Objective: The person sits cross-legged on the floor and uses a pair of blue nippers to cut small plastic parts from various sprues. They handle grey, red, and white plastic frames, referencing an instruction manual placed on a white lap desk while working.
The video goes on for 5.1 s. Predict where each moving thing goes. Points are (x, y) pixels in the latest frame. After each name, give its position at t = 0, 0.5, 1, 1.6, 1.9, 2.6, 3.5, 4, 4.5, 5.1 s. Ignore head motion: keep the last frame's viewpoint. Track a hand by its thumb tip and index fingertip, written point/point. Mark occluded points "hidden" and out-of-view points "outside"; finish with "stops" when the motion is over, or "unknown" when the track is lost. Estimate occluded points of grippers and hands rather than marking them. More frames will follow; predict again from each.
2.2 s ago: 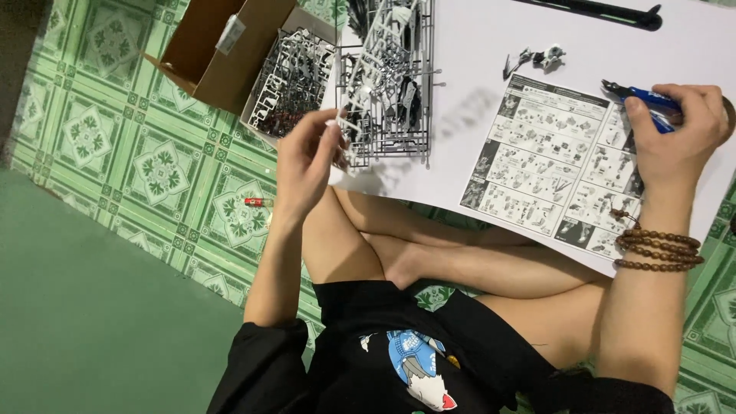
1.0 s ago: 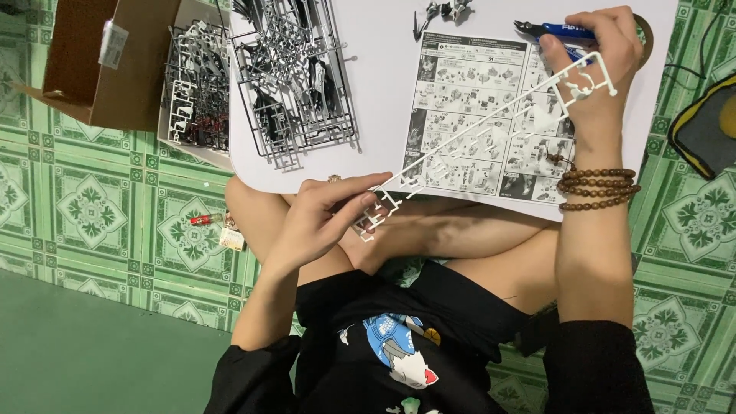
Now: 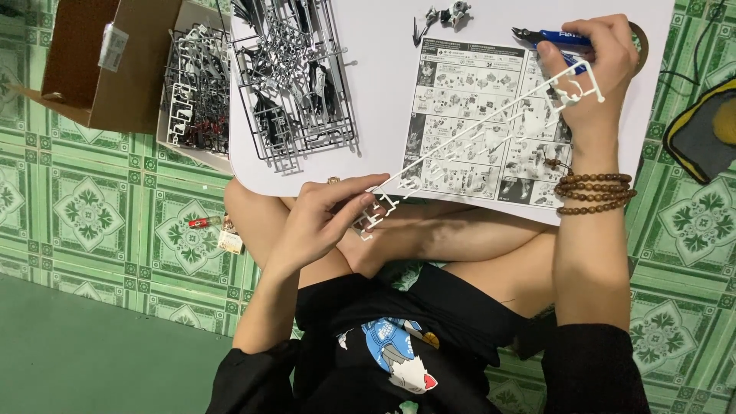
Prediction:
white plastic sprue: (481, 139) (386, 111) (311, 114) (300, 118) (296, 120) (134, 103) (201, 106) stops
small grey plastic sprue: (284, 58) (284, 58) (284, 58) (284, 58) (284, 58) (284, 58) (284, 58) (275, 46) (384, 163) (429, 214)
blue nippers: (555, 43) (556, 40) (560, 41) (566, 42) (573, 42) (570, 33) (560, 36) (557, 42) (557, 46) (553, 47)
left hand: (369, 199)/(385, 177) (388, 199)/(386, 166) (398, 201)/(374, 172) (401, 198)/(377, 176) (394, 197)/(370, 176) (201, 164)/(190, 134) (289, 68)/(249, 25) (271, 64)/(247, 23) (389, 171)/(387, 169) (416, 195)/(400, 203)
right hand: (535, 43)/(562, 27) (541, 44)/(564, 29) (546, 44)/(568, 30) (556, 46)/(577, 33) (562, 45)/(584, 32) (567, 39)/(584, 19) (547, 40)/(572, 26) (542, 47)/(565, 33) stops

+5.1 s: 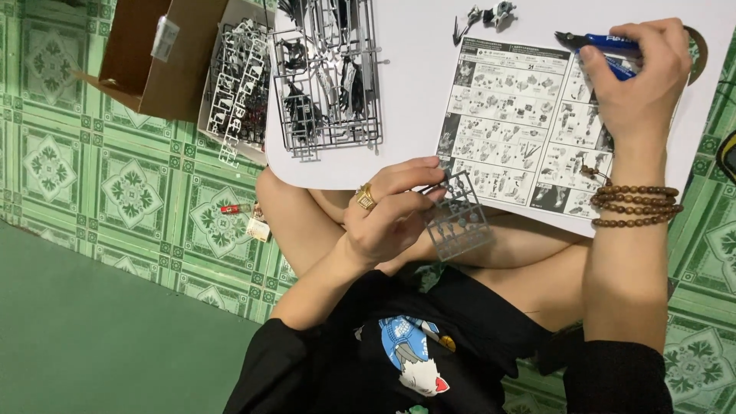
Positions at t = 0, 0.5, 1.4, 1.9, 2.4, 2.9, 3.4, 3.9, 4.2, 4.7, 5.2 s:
small grey plastic sprue: (455, 214) (458, 214) (459, 144) (448, 135) (450, 136) (450, 135) (451, 135) (450, 135) (451, 134) (446, 145) (231, 108)
blue nippers: (601, 48) (603, 48) (604, 53) (602, 53) (599, 53) (602, 53) (607, 58) (609, 58) (610, 57) (611, 54) (621, 35)
left hand: (444, 194)/(427, 201) (442, 188)/(430, 191) (429, 148)/(452, 123) (427, 142)/(442, 115) (425, 133)/(435, 103) (427, 133)/(435, 96) (428, 133)/(435, 96) (427, 132)/(427, 82) (428, 132)/(427, 81) (429, 132)/(443, 102) (227, 115)/(223, 92)
right hand: (584, 51)/(611, 35) (587, 51)/(613, 36) (587, 54)/(613, 39) (584, 58)/(613, 41) (585, 58)/(613, 41) (585, 56)/(615, 39) (587, 54)/(615, 45) (589, 53)/(617, 44) (589, 51)/(617, 43) (596, 53)/(622, 41) (607, 42)/(631, 25)

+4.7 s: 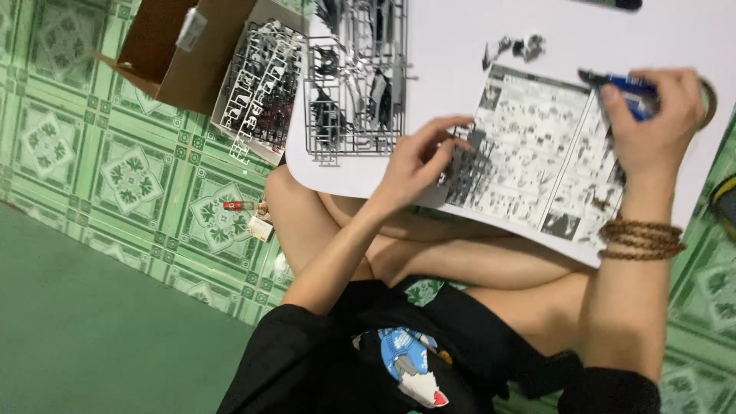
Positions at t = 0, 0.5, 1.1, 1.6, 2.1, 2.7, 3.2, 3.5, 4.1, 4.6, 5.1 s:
small grey plastic sprue: (469, 159) (259, 106) (258, 110) (263, 116) stops
large grey plastic sprue: (357, 71) (357, 71) (357, 71) (354, 68) (361, 60) (364, 65) (497, 137) (505, 150) (503, 161) (500, 172) (503, 184)
blue nippers: (621, 87) (631, 71) (631, 71) (628, 75) (621, 73) (621, 69) (625, 74) (617, 74) stops
left hand: (450, 146)/(468, 118) (250, 113)/(248, 90) (242, 87)/(237, 73) (382, 152)/(376, 89) (370, 148)/(374, 100) (369, 175)/(355, 85) (423, 209)/(424, 129) (426, 218)/(429, 140) (421, 222)/(432, 156) (410, 228)/(420, 175) (416, 235)/(427, 176)
right hand: (607, 85)/(631, 77) (617, 77)/(640, 62) (622, 76)/(642, 63) (612, 79)/(635, 67) (602, 78)/(631, 66) (601, 71)/(631, 58) (597, 68)/(621, 62) (600, 71)/(619, 64) (588, 73)/(622, 60) stops

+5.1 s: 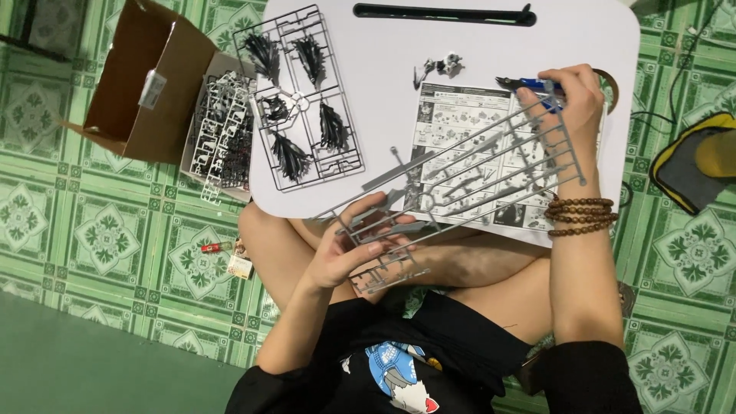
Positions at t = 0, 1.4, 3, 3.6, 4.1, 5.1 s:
large grey plastic sprue: (449, 193) (453, 190) (407, 216) (412, 215) (434, 235) (409, 188)
blue nippers: (534, 87) (534, 93) hidden hidden (546, 107) (537, 75)
left hand: (382, 249)/(384, 195) (362, 224)/(399, 186) (473, 273)/(443, 232) (469, 264)/(454, 231) (475, 272)/(477, 264) (329, 228)/(375, 218)

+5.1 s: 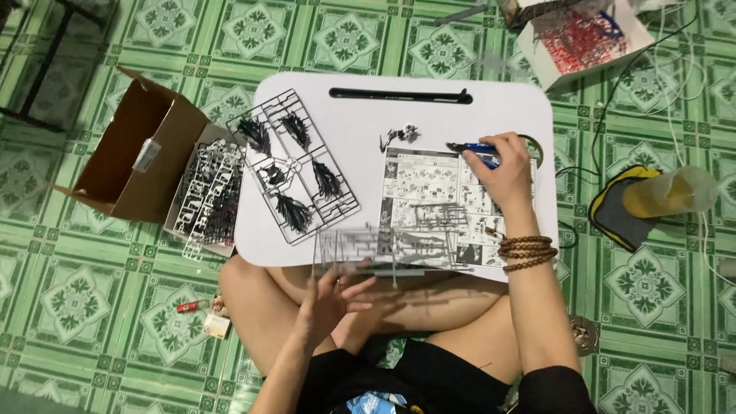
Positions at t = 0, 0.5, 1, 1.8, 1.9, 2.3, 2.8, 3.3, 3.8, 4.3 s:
large grey plastic sprue: (385, 246) (386, 273) (364, 271) outside outside outside (410, 7) (448, 32) (459, 53) (466, 65)
blue nippers: (477, 151) (478, 156) (481, 158) (465, 156) (473, 153) (526, 92) outside outside (591, 19) (586, 49)
left hand: (314, 282)/(356, 271) (336, 266)/(336, 254) (324, 288)/(322, 269) (360, 76)/outside (347, 65)/outside (341, 68)/outside (346, 76)/outside (338, 86)/(348, 33) (308, 68)/(352, 44) (296, 64)/(374, 58)
right hand: (465, 153)/(481, 144) (465, 158)/(479, 149) (467, 161)/(484, 152) (456, 160)/(472, 147) (462, 156)/(475, 146) (540, 92)/(521, 82) (521, 5)/outside (551, 23)/outside (575, 46)/outside (592, 48)/outside

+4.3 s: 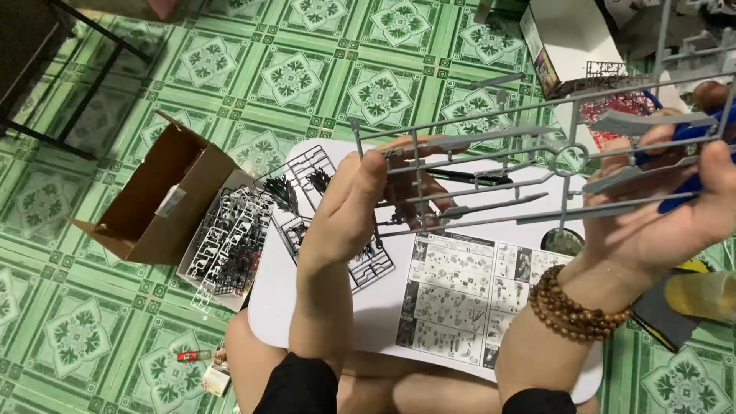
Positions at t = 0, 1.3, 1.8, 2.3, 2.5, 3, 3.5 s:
large grey plastic sprue: (558, 161) (567, 165) (576, 167) (574, 167) (577, 168) (570, 163) (573, 151)
blue nippers: (701, 149) (647, 151) (650, 157) (649, 160) (652, 159) (673, 153) (658, 153)
left hand: (373, 160)/(449, 143) (382, 176)/(439, 163) (385, 179)/(440, 167) (384, 173)/(438, 163) (386, 175)/(438, 166) (377, 167)/(429, 157) (403, 154)/(418, 132)
right hand: (713, 151)/(721, 95) (690, 164)/(671, 140) (684, 182)/(655, 147) (695, 160)/(673, 135) (706, 159)/(673, 133) (716, 154)/(680, 119) (686, 172)/(672, 159)

